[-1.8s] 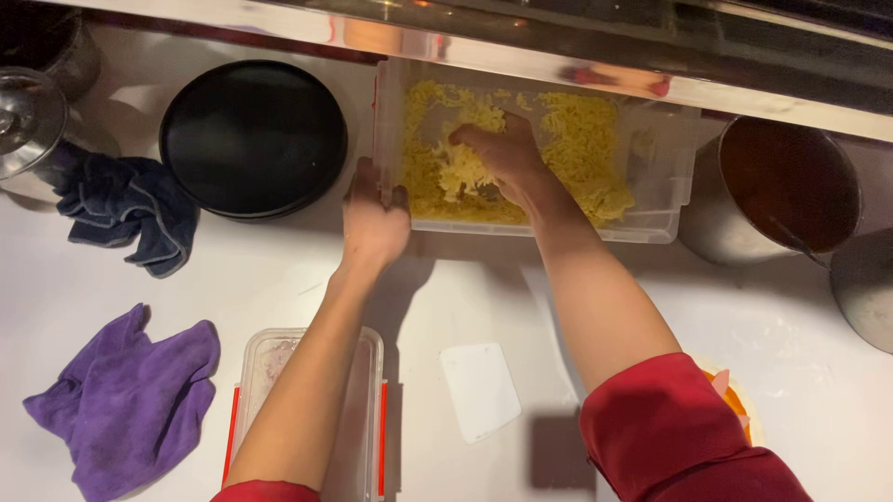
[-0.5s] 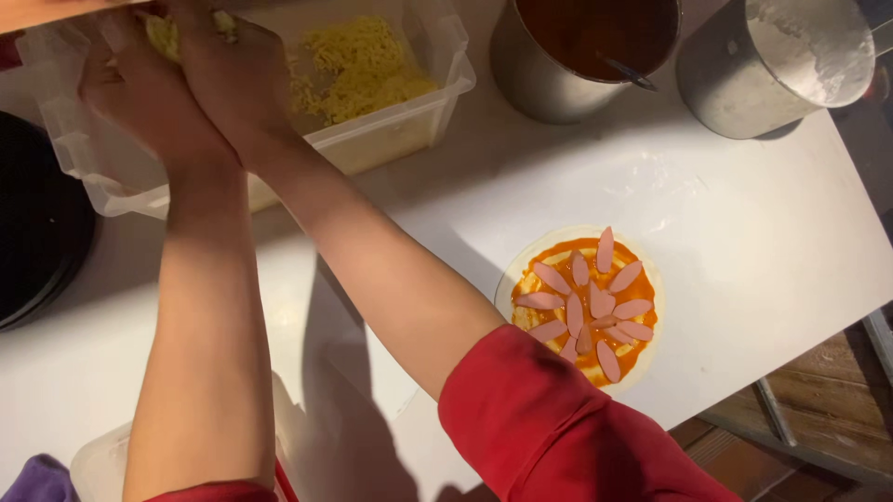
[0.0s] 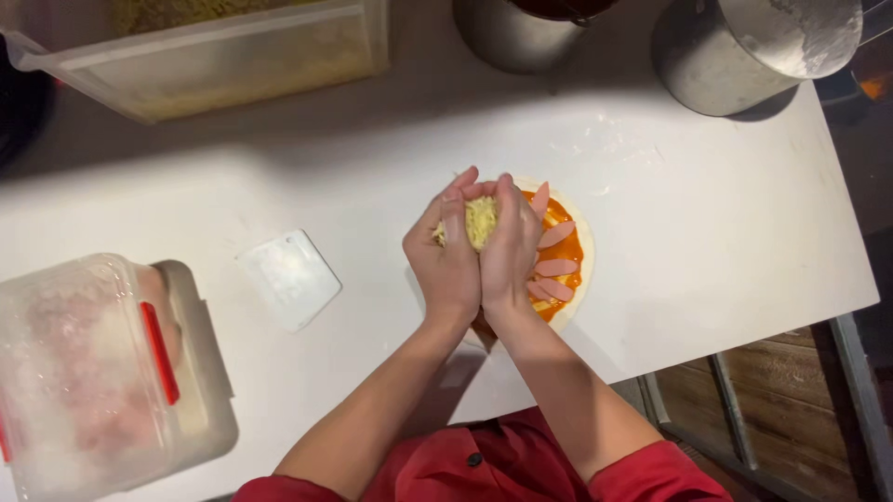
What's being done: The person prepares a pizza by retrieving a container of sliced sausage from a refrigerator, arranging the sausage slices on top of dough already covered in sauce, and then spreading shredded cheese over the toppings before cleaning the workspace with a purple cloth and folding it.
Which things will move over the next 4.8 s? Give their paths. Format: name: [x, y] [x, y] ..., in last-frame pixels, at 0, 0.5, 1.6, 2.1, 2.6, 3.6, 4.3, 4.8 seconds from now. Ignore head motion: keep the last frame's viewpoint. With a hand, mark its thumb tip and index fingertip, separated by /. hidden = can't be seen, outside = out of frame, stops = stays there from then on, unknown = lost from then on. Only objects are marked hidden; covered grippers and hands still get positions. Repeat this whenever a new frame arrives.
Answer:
handful of shredded cheese: [473, 223] [504, 265] [500, 272] [503, 277] [510, 266] stops
left hand: [446, 186]/[473, 183] [509, 284]/[494, 265] [511, 313]/[487, 297] [499, 286]/[475, 276] [501, 313]/[481, 307] [535, 337]/[514, 320] [506, 285]/[487, 267] [510, 275]/[495, 260]
right hand: [481, 180]/[460, 186] [527, 275]/[509, 248] [525, 260]/[522, 232] [496, 262]/[492, 235] [548, 299]/[548, 275] [560, 303]/[556, 278] [519, 264]/[519, 236] [553, 269]/[546, 231]

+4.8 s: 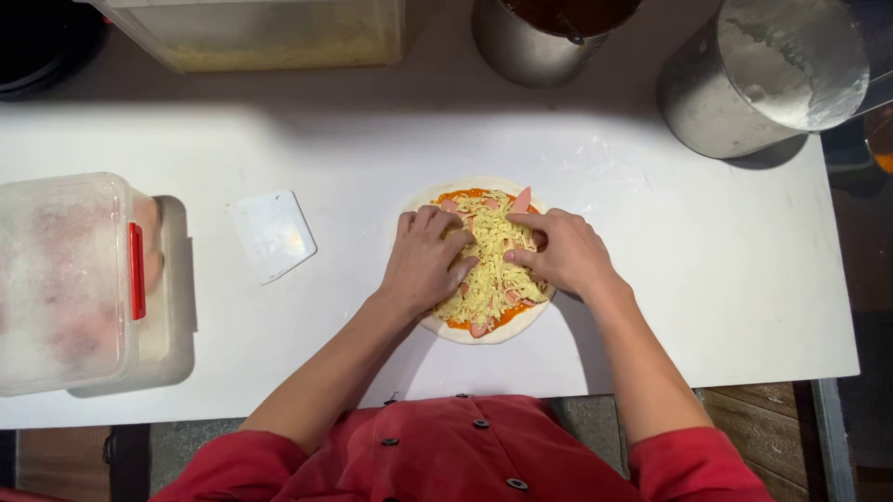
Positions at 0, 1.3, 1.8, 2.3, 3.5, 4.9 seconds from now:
left hand: [474, 259]/[464, 243] outside unknown
right hand: [511, 257]/[514, 223] [444, 264]/[457, 241] outside [370, 237]/[374, 228] [501, 141]/[523, 160] unknown

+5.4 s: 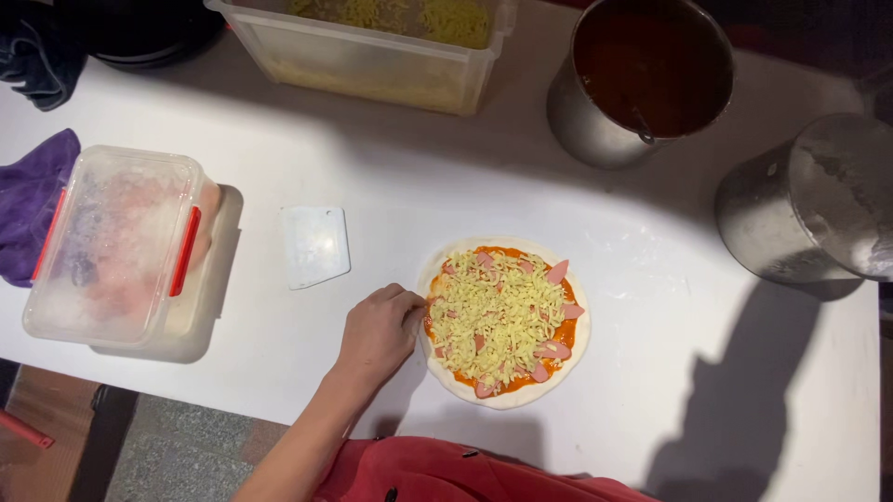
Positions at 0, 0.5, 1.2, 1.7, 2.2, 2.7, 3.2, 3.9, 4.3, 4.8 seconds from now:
yellow and green corn can: hidden hidden hidden hidden hidden hidden hidden hidden outside [50, 282]
left hand: [419, 311]/[421, 306] [404, 368]/[403, 351] [422, 373]/[415, 364] [470, 343]/[480, 330] [517, 384]/[507, 367] [481, 392]/[479, 372] outside/[32, 459] outside outside [29, 365]/[26, 358]

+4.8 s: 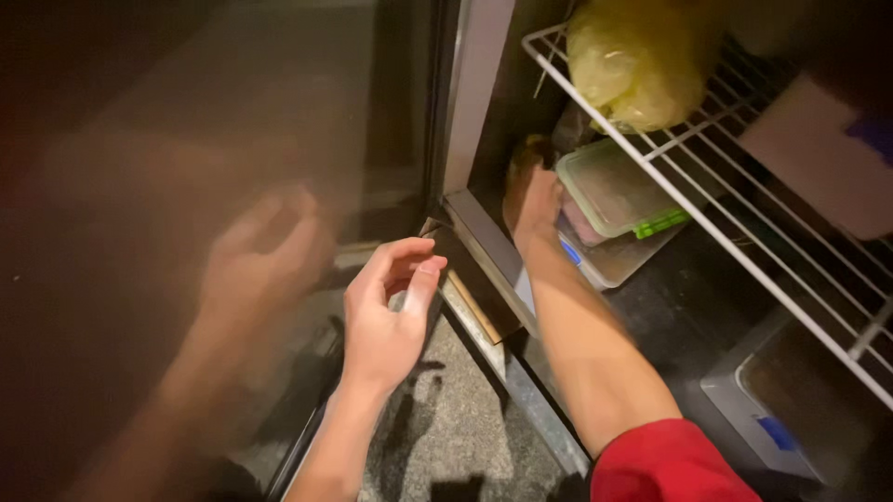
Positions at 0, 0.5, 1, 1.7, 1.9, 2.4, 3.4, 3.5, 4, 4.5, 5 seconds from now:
yellow and green corn can: [530, 165] [738, 347] [719, 395] [569, 409] [590, 424] [558, 408] [525, 208] [527, 230] hidden hidden hidden
handful of corn kernels: hidden hidden hidden hidden hidden [555, 352] [627, 401] [635, 402] hidden hidden hidden
left hand: [431, 267]/[432, 249] [469, 279]/[484, 310] [551, 347]/[531, 337] [532, 354]/[509, 319] [538, 364]/[526, 331] [512, 410]/[509, 336] [533, 219]/[496, 188] [540, 227]/[488, 194] unknown
right hand: [513, 184]/[524, 173] [569, 399]/[560, 398] [735, 356]/[661, 328] [545, 308]/[525, 304] [546, 308]/[527, 302] [580, 316]/[559, 315] [648, 362]/[650, 377] [642, 365]/[648, 385] unknown

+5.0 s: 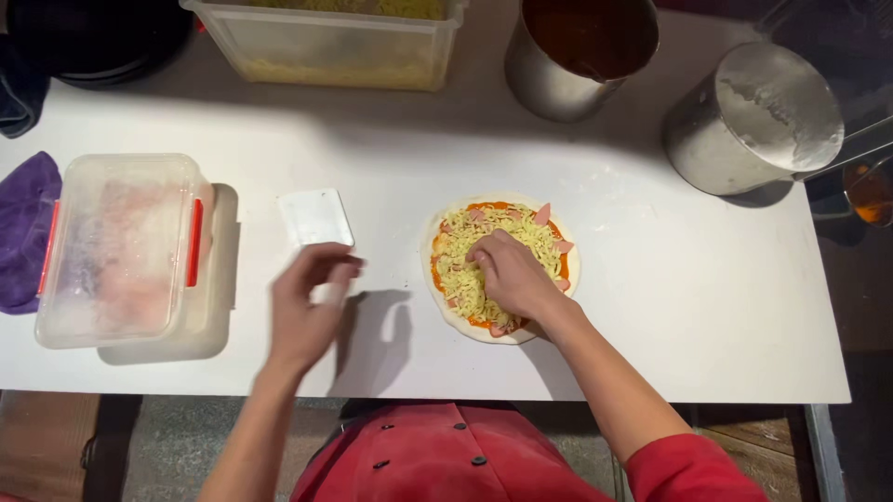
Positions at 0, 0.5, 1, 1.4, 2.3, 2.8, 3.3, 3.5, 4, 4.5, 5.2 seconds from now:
purple cloth: [24, 230] [24, 230] [24, 230] [24, 230] [24, 230] [24, 230] [24, 230] [6, 234] [24, 214] [31, 215] [150, 278]
left hand: [342, 265]/[344, 249] [465, 251]/[472, 241] [471, 269]/[473, 261] [485, 258]/[476, 249] [499, 267]/[494, 259] [359, 275]/[358, 263] [21, 253]/outside [29, 226]/outside outside [20, 216]/[91, 213] [29, 278]/[60, 229]
right hand: [483, 252]/[473, 265] [518, 218]/[519, 233] [499, 271]/[490, 264] [497, 228]/[499, 218] [561, 202]/[558, 199] [569, 203]/[565, 208] [495, 251]/[494, 237] [372, 241]/[370, 222] outside outside [116, 213]/[136, 260]

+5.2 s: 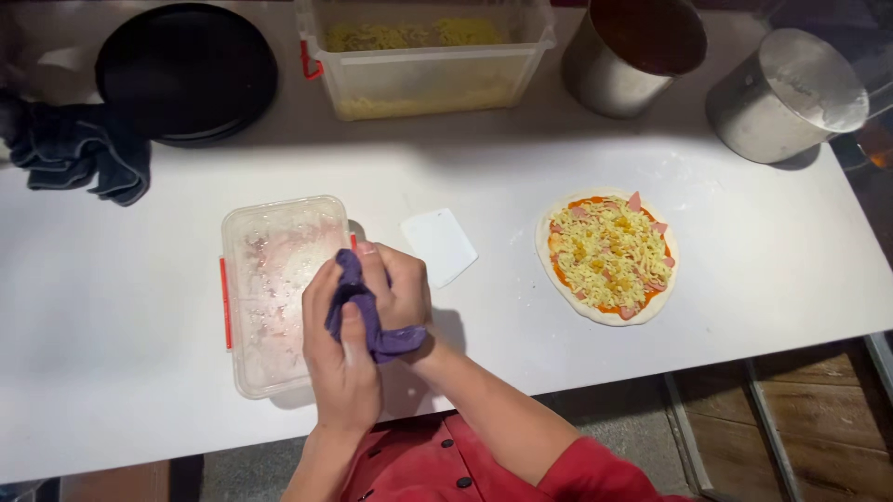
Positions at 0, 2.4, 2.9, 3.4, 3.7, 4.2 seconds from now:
purple cloth: [363, 307] hidden [160, 274] [170, 322] outside [357, 366]
clear lidded container with red clips: [286, 293] [271, 362] [221, 408] hidden hidden hidden
right hand: [362, 246]/[376, 288] [289, 391]/[292, 378] [239, 477]/[232, 456] [140, 362]/[111, 350] outside [298, 394]/[309, 338]

